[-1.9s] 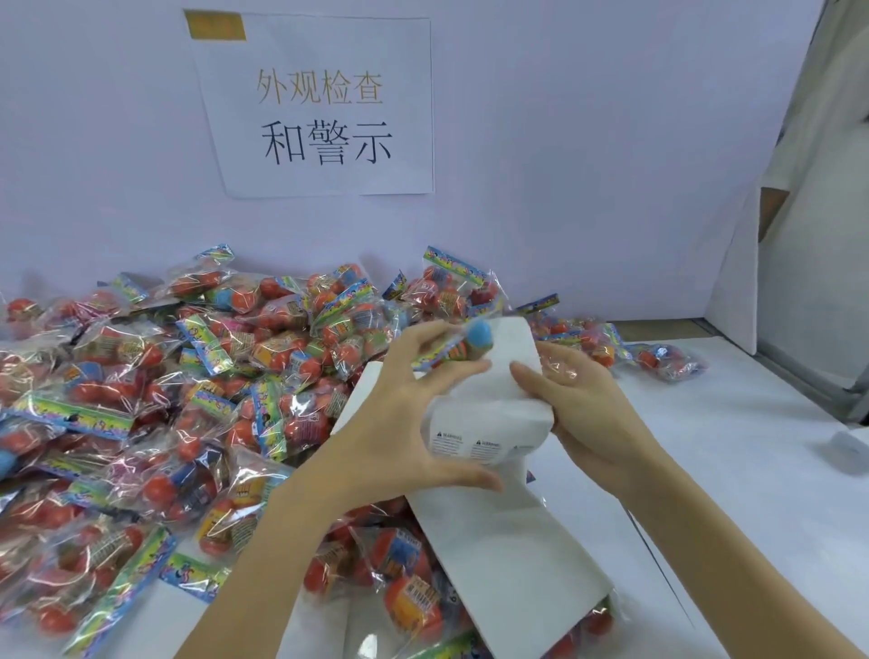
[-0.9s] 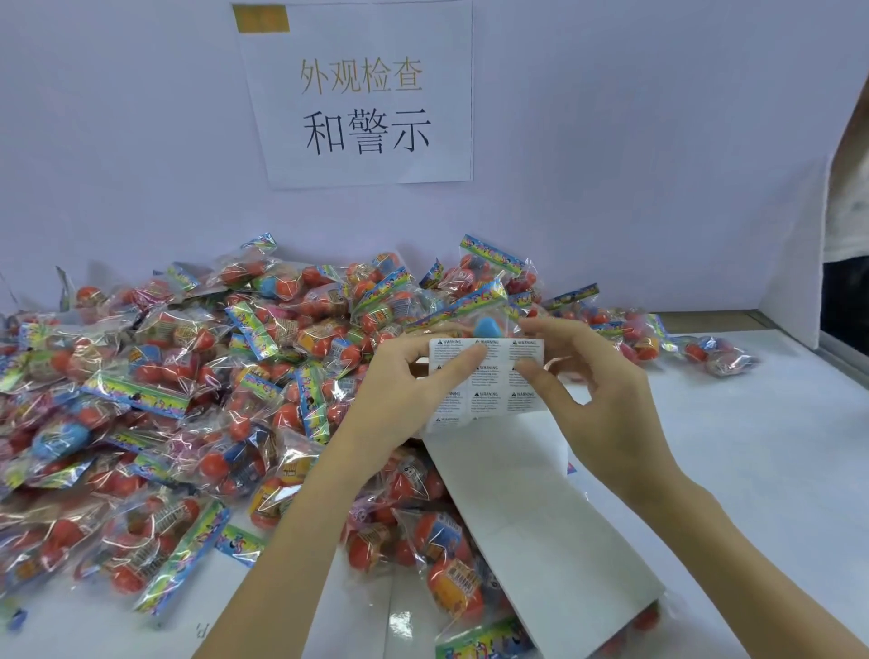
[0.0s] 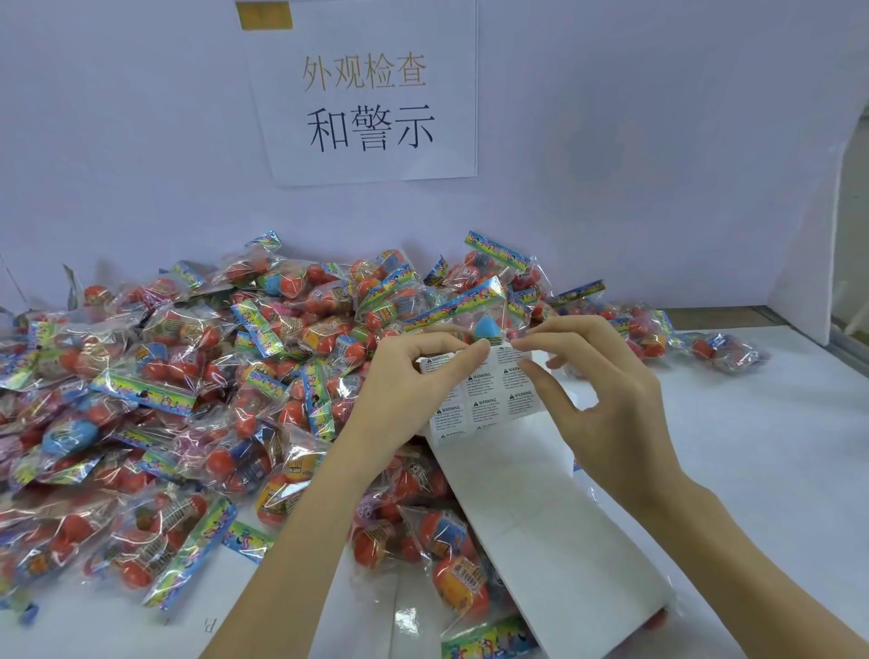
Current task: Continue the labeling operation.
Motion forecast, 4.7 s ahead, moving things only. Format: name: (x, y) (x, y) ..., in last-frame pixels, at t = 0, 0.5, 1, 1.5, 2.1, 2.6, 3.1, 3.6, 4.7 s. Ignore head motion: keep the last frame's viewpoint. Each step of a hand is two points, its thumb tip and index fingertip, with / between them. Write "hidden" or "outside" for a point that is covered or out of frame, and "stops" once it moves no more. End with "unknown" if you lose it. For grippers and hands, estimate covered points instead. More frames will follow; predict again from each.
white sheet of warning labels: (483, 391) (523, 470) stops
toy bag with blue and red eggs: (472, 321) (431, 312) (471, 322) (472, 319) (512, 341) (545, 372) (478, 337) (485, 337) (492, 333)
small white warning sticker: (513, 351) (549, 329) (544, 326) (551, 322) (611, 301) (595, 326) (516, 368) (509, 376) (521, 363)
left hand: (484, 342)/(487, 359) (431, 300)/(452, 299) (459, 330)/(465, 274) (488, 358)/(477, 280) (520, 357)/(485, 329) (539, 375)/(523, 373) (496, 350)/(489, 325) (502, 344)/(499, 315) (518, 360)/(497, 327)
right hand: (532, 361)/(523, 340) (571, 329)/(569, 323) (557, 334)/(557, 327) (570, 329)/(569, 306) (588, 325)/(570, 295) (561, 337)/(539, 317) (531, 368)/(532, 320) (521, 374)/(536, 305) (521, 362)/(516, 376)

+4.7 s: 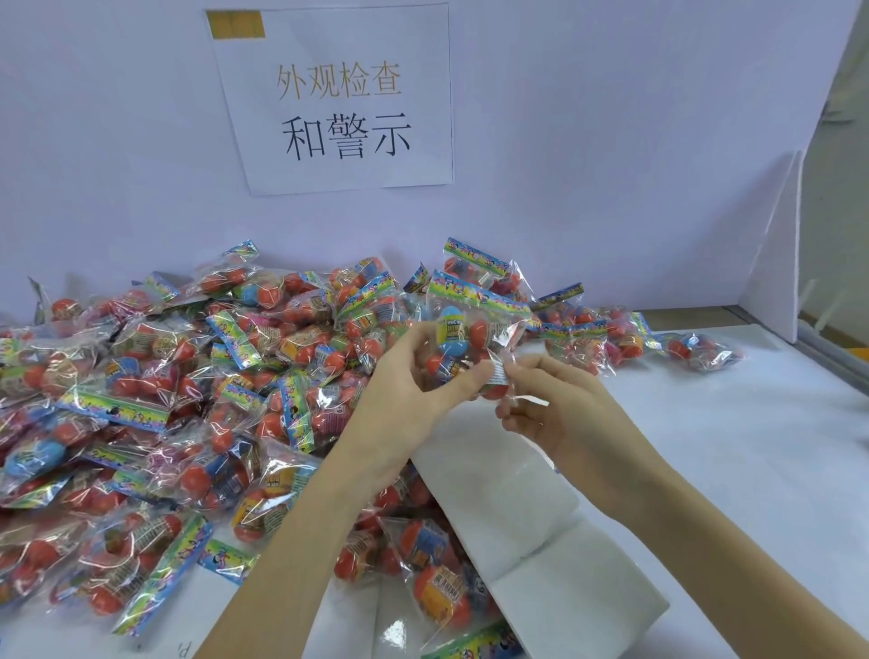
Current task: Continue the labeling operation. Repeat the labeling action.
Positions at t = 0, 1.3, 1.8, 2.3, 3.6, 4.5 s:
toy bag with red and orange eggs: (577, 347) (576, 346) (577, 355) (514, 335) (479, 387) (470, 353)
left hand: (494, 366)/(474, 334) (469, 367)/(479, 382) (475, 378)/(480, 395) (482, 361)/(447, 310) (454, 326)/(443, 352) (426, 316)/(425, 332)
right hand: (498, 368)/(494, 382) (568, 385)/(548, 366) (562, 389)/(549, 363) (546, 342)/(551, 310) (522, 350)/(487, 363) (505, 365)/(500, 392)

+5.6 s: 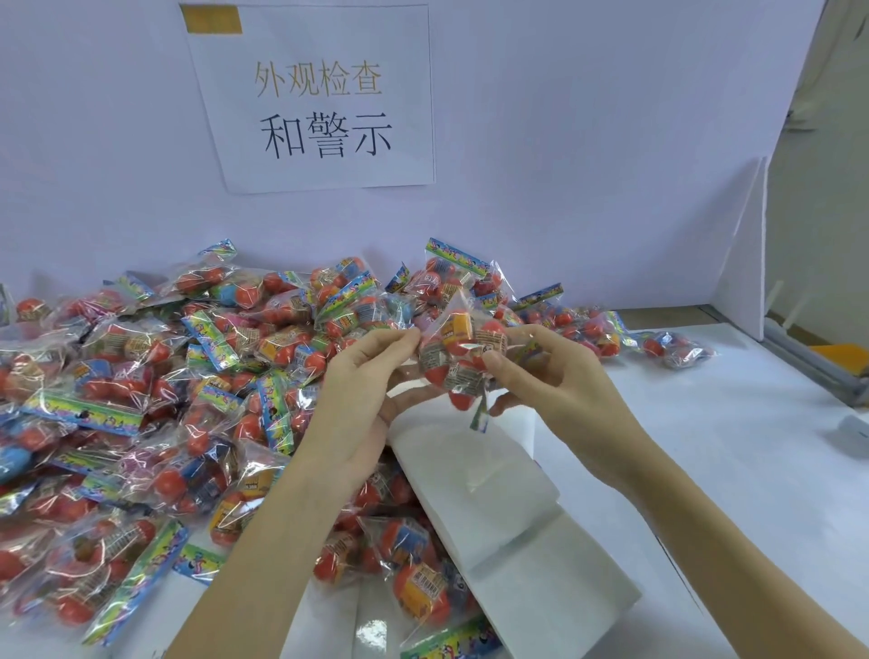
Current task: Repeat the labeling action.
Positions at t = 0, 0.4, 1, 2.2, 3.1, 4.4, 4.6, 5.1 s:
white sheet of warning labels: (475, 478) (475, 478) (475, 478) (475, 478) (475, 478) (468, 445) (474, 417) (461, 407)
toy bag with red and orange eggs: (462, 353) (470, 380) (472, 378) (495, 358) (475, 339) (397, 312) (434, 317) (433, 333)
left hand: (420, 333)/(432, 338) (438, 341)/(441, 353) (441, 343)/(440, 353) (414, 331)/(437, 342) (434, 335)/(408, 338) (398, 356)/(443, 368) (470, 363)/(481, 359) (481, 415)/(459, 382)
right hand: (488, 359)/(480, 351) (493, 348)/(487, 375) (527, 331)/(509, 352) (506, 339)/(484, 356) (489, 349)/(493, 337) (481, 440)/(474, 368) (492, 382)/(501, 336) (538, 331)/(525, 335)

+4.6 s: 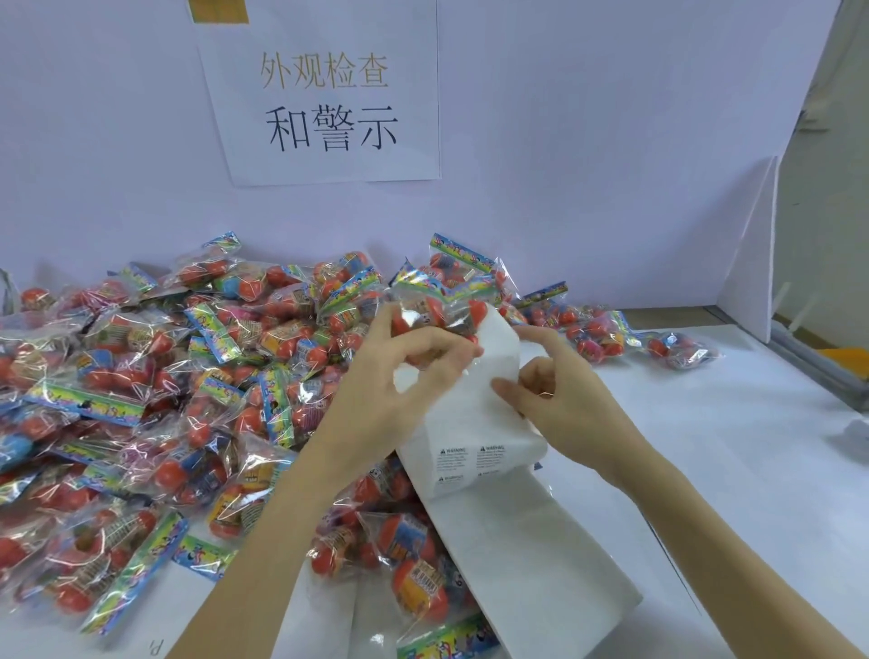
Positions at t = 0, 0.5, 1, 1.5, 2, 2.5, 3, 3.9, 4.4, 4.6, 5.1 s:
white sheet of warning labels: (475, 414) (462, 404) (458, 410) (467, 401) (477, 479) stops
toy bag with red and orange eggs: (437, 312) (436, 329) (436, 330) (435, 331) (436, 329) (437, 350) (443, 358) (442, 337) (451, 373) (448, 383) (449, 364)
small white warning sticker: hidden hidden (469, 369) (487, 340) (494, 344) (471, 371) (468, 382) (477, 366) (482, 381) (479, 373) (475, 348)
left hand: (473, 360)/(484, 356) (482, 412)/(460, 378) (463, 358)/(471, 372) (438, 346)/(459, 396) (434, 341)/(453, 339) (457, 385)/(476, 335) (470, 395)/(484, 344) (483, 365)/(436, 284) (459, 335)/(451, 338) (430, 324)/(421, 347) (409, 317)/(406, 338)
right hand: (494, 380)/(504, 333) (542, 329)/(529, 333) (482, 373)/(479, 355) (513, 340)/(504, 332) (508, 338)/(501, 349) (483, 370)/(483, 373) (481, 379)/(479, 376) (490, 349)/(481, 357) (496, 361)/(482, 361) (501, 347)/(479, 349) (502, 340)/(479, 357)

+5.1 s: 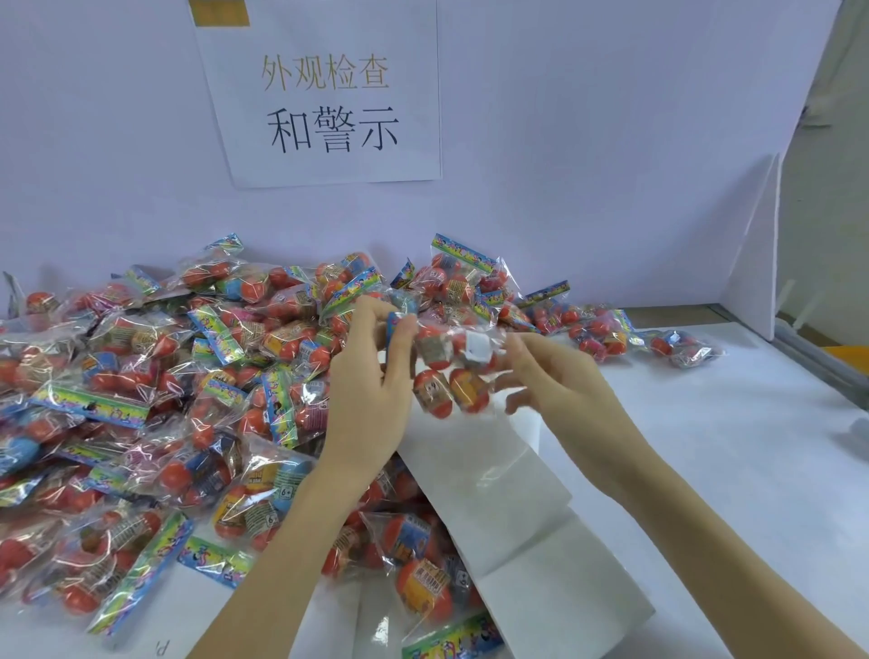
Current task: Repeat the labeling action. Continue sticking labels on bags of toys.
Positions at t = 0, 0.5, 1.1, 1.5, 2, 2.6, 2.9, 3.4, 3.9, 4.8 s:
toy bag with red and orange eggs: (452, 364) (438, 348) (485, 402) (464, 369) (474, 394) (470, 387) (439, 358) (453, 341) (482, 355) outside
small white warning sticker: (478, 348) (458, 320) (458, 378) (428, 345) (444, 431) (439, 411) (426, 389) (465, 371) hidden hidden
left hand: (412, 317)/(408, 338) (385, 308)/(388, 331) (452, 350)/(455, 350) (410, 326)/(417, 334) (441, 342)/(448, 339) (437, 328)/(444, 352) (396, 316)/(413, 344) (445, 338)/(426, 340) (459, 345)/(439, 309) (411, 316)/(444, 352)
right hand: (505, 339)/(481, 357) (478, 389)/(468, 366) (526, 369)/(500, 334) (489, 348)/(486, 341) (491, 350)/(487, 391) (516, 335)/(489, 350) (479, 365)/(467, 371) (515, 342)/(513, 341) (508, 341)/(498, 341) (609, 274)/(571, 274)

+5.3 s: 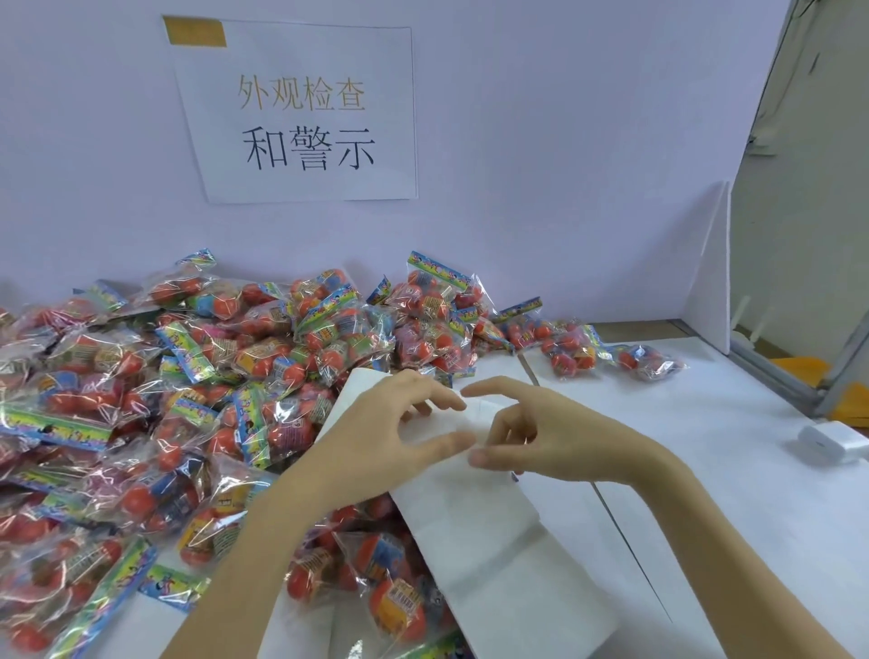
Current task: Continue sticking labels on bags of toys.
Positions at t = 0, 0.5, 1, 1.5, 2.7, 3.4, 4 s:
white sheet of warning labels: (459, 496) (472, 417) (475, 458) (465, 461) (456, 503) stops
toy bag with red eggs: (572, 349) (572, 349) (572, 349) (567, 354) (448, 401) (427, 369) (446, 350)
left hand: (471, 433)/(466, 411) (491, 484)/(483, 382) (484, 454)/(470, 441) (475, 411)/(448, 452) (419, 355)/(422, 379) (385, 332)/(392, 339) (398, 362)/(403, 351)
right hand: (467, 454)/(461, 399) (491, 373)/(490, 353) (517, 371)/(509, 370) (536, 388)/(543, 383) (476, 355)/(480, 411) (485, 350)/(450, 368) (488, 383)/(481, 353)

